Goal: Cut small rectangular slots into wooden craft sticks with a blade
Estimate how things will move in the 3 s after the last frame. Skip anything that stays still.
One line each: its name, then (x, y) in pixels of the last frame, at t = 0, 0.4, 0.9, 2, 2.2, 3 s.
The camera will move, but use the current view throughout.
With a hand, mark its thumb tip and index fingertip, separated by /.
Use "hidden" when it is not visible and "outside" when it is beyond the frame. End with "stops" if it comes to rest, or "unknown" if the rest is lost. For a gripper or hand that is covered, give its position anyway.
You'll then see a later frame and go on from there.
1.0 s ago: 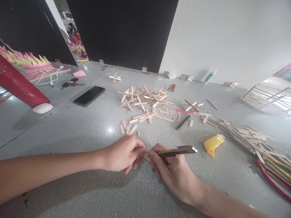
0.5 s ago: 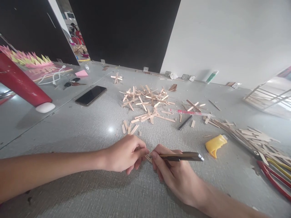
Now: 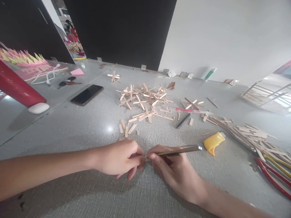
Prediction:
gold pen-style craft knife: (174, 152) (175, 151) (179, 158) (178, 153) (179, 155) (180, 156)
slotted wooden craft stick: (146, 159) (147, 159) (147, 154) (148, 155) (148, 156) (147, 152)
left hand: (148, 164)/(141, 175) (152, 161)/(139, 175) (146, 155)/(143, 171) (150, 156)/(144, 170) (152, 157)/(145, 169) (148, 156)/(145, 169)
right hand: (154, 156)/(151, 167) (155, 154)/(157, 170) (156, 155)/(149, 156) (160, 153)/(158, 167) (163, 153)/(160, 167) (158, 152)/(153, 161)

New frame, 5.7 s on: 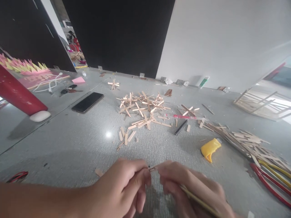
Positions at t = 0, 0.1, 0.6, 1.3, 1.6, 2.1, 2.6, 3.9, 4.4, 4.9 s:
gold pen-style craft knife: (191, 196) (192, 176) (180, 161) (179, 161) (176, 158) (175, 157) (176, 161) (177, 166) (171, 195) (171, 195)
slotted wooden craft stick: (151, 170) (150, 164) (147, 162) (147, 162) (147, 163) (147, 163) (147, 161) (146, 159) (145, 157) (150, 164)
left hand: (157, 171)/(147, 198) (154, 166)/(147, 185) (147, 164)/(144, 177) (148, 165)/(144, 177) (147, 166)/(146, 178) (147, 166)/(145, 178) (152, 165)/(146, 178) (151, 163)/(144, 176) (142, 159)/(143, 178) (150, 171)/(143, 193)
right hand: (167, 177)/(159, 177) (164, 169)/(158, 172) (159, 160)/(155, 168) (157, 159)/(153, 167) (156, 159)/(152, 167) (155, 158)/(153, 168) (156, 159)/(152, 169) (158, 160)/(155, 168) (165, 216)/(157, 213) (172, 209)/(166, 206)

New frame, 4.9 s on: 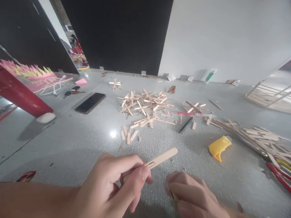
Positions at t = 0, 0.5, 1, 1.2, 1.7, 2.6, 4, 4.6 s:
gold pen-style craft knife: (176, 197) (173, 187) (171, 185) (168, 183) (187, 176) (180, 158) (177, 165) (179, 168)
left hand: (152, 172)/(146, 195) (155, 169)/(142, 199) (154, 170)/(136, 203) (152, 168)/(137, 197) (146, 160)/(137, 180) (149, 162)/(141, 176) stops
right hand: (177, 212)/(171, 209) (186, 213)/(173, 198) outside/(171, 195) (189, 209)/(172, 194) (166, 169)/(155, 168) (164, 162)/(155, 164) (163, 165)/(154, 168) (166, 165)/(159, 170)

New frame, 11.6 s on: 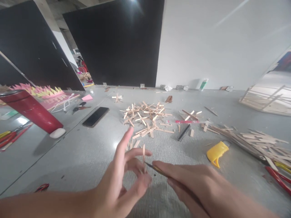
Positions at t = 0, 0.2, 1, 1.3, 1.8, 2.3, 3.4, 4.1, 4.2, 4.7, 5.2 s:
gold pen-style craft knife: hidden (175, 181) (166, 166) (169, 165) (174, 174) (173, 175) (172, 182) (172, 182) (172, 183) (170, 179) (171, 184)
slotted wooden craft stick: (144, 160) (150, 174) (146, 162) (148, 163) (147, 174) (150, 175) stops
left hand: (149, 177)/(131, 132) (148, 164)/(150, 141) (150, 157)/(146, 158) (149, 157)/(144, 160) (146, 172)/(142, 180) (155, 174)/(148, 184) (154, 174)/(147, 188) (152, 174)/(145, 185) stops

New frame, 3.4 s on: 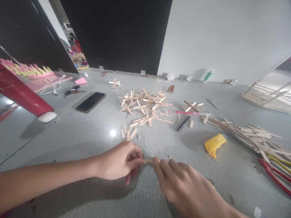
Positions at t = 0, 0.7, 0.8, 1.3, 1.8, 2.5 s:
right hand: (175, 181)/(165, 177) (182, 179)/(159, 160) (182, 180)/(159, 161) (171, 173)/(155, 163) (180, 181)/(161, 161) (167, 171)/(154, 163)

